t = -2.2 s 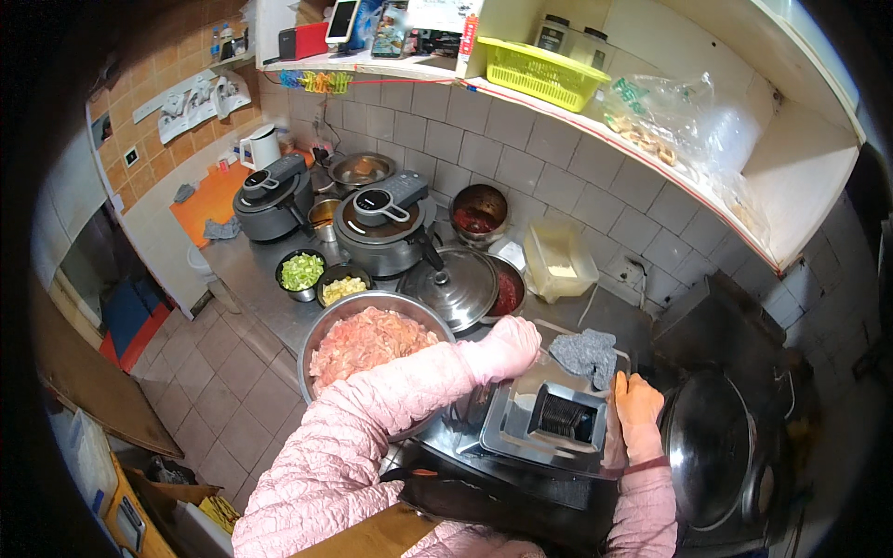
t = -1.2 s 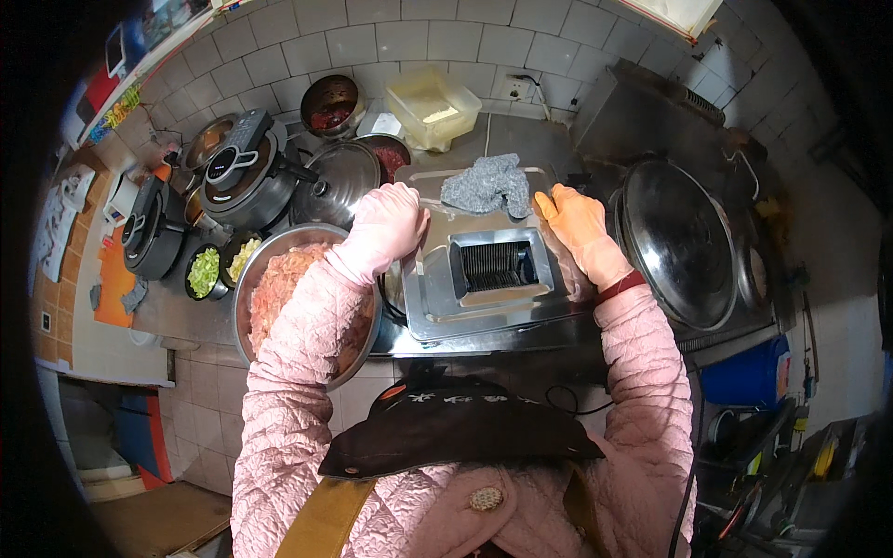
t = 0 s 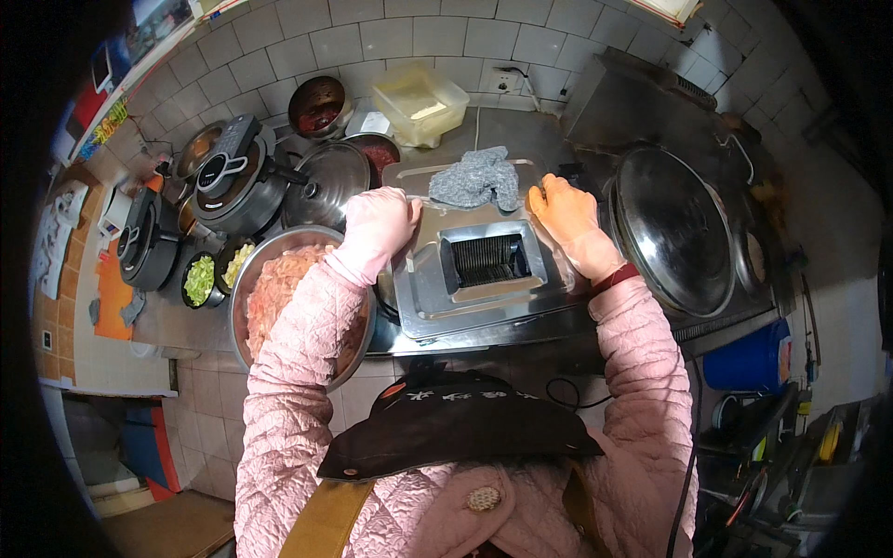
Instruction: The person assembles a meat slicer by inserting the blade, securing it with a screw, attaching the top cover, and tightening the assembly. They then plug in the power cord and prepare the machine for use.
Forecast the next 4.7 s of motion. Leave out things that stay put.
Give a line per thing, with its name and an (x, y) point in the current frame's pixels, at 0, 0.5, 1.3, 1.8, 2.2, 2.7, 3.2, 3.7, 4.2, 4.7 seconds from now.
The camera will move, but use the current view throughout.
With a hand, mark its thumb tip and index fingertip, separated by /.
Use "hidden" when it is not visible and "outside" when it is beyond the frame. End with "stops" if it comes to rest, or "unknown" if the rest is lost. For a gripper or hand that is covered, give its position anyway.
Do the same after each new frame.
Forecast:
right hand: (533, 189)/(546, 192) (533, 190)/(546, 191) (529, 189)/(546, 193) (535, 195)/(538, 190) (538, 190)/(545, 188) (541, 195)/(547, 191) (540, 196)/(546, 193) (539, 195)/(545, 193) (537, 195)/(546, 192) (537, 208)/(555, 210)

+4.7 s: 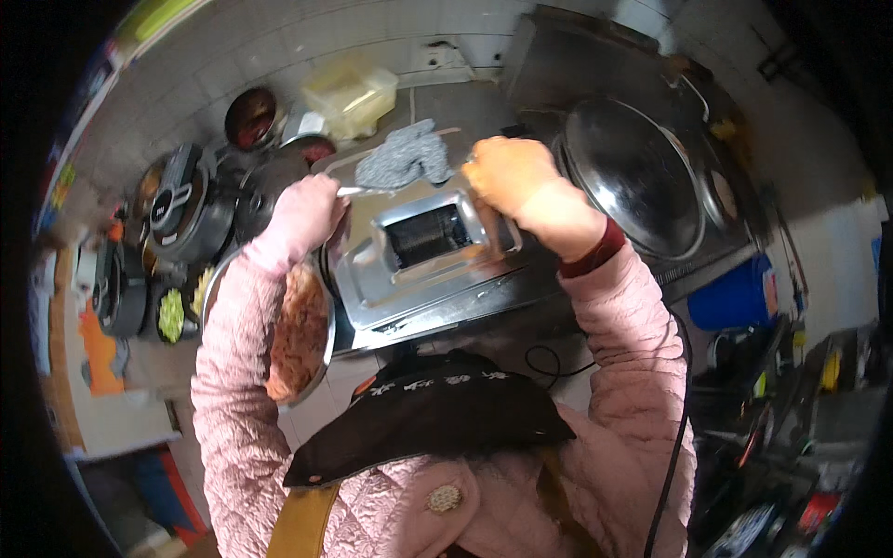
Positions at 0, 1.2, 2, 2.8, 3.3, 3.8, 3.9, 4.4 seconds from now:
grey cleaning cloth: (406, 156) (406, 156) (501, 217) (392, 324) (449, 288) (445, 382) (460, 397) (413, 316)
left hand: (341, 203)/(326, 199) (328, 203)/(308, 200) (471, 250)/(502, 221) (384, 360)/(402, 349) (458, 310)/(473, 288) (436, 383)/(442, 363) (446, 408)/(452, 384) (385, 463)/(381, 446)
right hand: (468, 175)/(490, 173) (453, 307)/(450, 286) (577, 303)/(575, 299) (537, 306)/(529, 302) (539, 348)/(536, 343) (464, 367)/(444, 367) (457, 366)/(438, 367) (414, 326)/(414, 298)

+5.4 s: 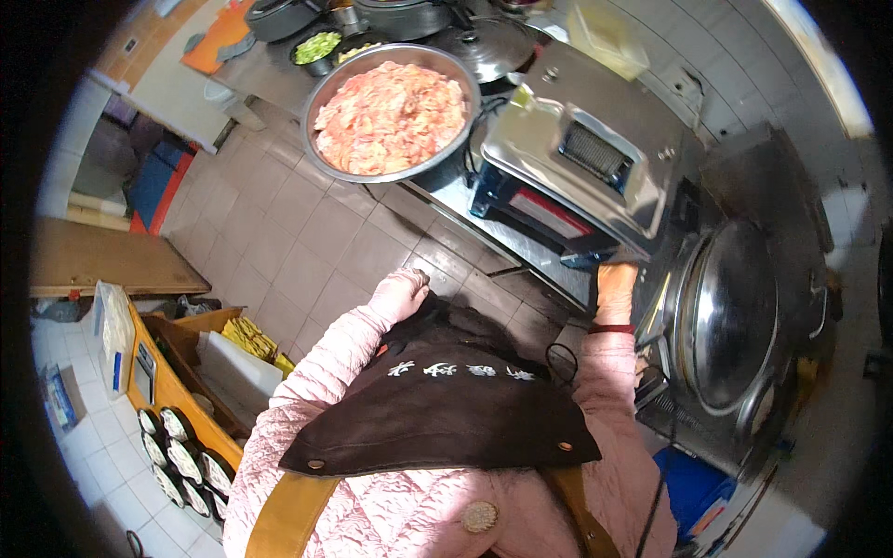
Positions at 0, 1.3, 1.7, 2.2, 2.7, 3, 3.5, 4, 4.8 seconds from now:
black power cord: (473, 146) (473, 146) (497, 113) (485, 91) outside (434, 22) (592, 155) (644, 158) (659, 126)
left hand: (426, 290)/(426, 279) (385, 190)/(404, 197) (477, 140)/(478, 122) (491, 73)/(500, 77) outside (424, 32)/(459, 28) (508, 165)/(537, 145) (608, 149)/(642, 153) outside/(612, 13)

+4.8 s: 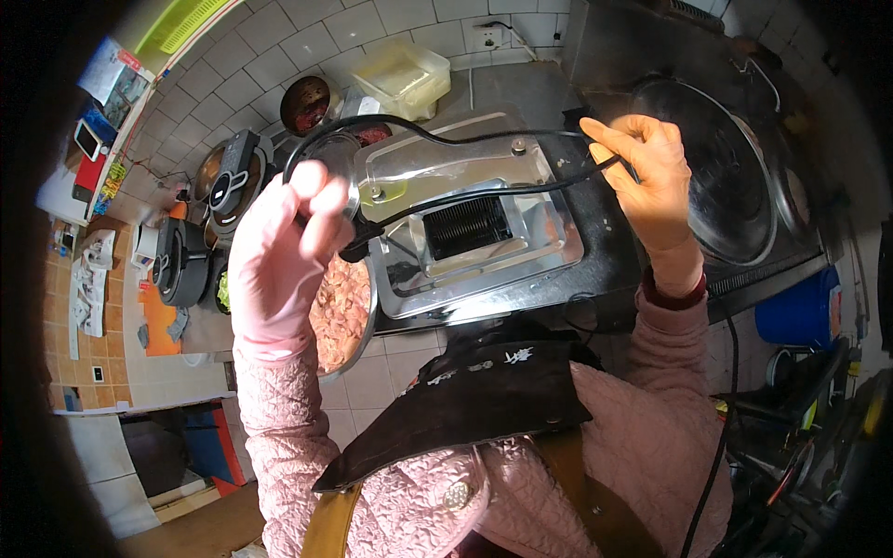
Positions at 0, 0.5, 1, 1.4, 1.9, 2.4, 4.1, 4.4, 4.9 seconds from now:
black power cord: (460, 188) (514, 220) (501, 222) (501, 224) (485, 213) (468, 239) (380, 187) (376, 185) (365, 199)
left hand: (269, 197)/(320, 170) (479, 332)/(519, 283) (520, 277)/(529, 248) (460, 202)/(460, 191) (424, 287)/(434, 255) (347, 228)/(328, 219) (255, 399)/(250, 397) (296, 459)/(286, 446) (350, 493)/(345, 466)
right hand: (597, 154)/(590, 126) (570, 155)/(553, 129) (521, 147)/(507, 121) (521, 157)/(519, 123) (518, 214)/(520, 206) (581, 156)/(564, 143) (497, 143)/(475, 131) (516, 152)/(499, 135) (513, 154)/(504, 143)

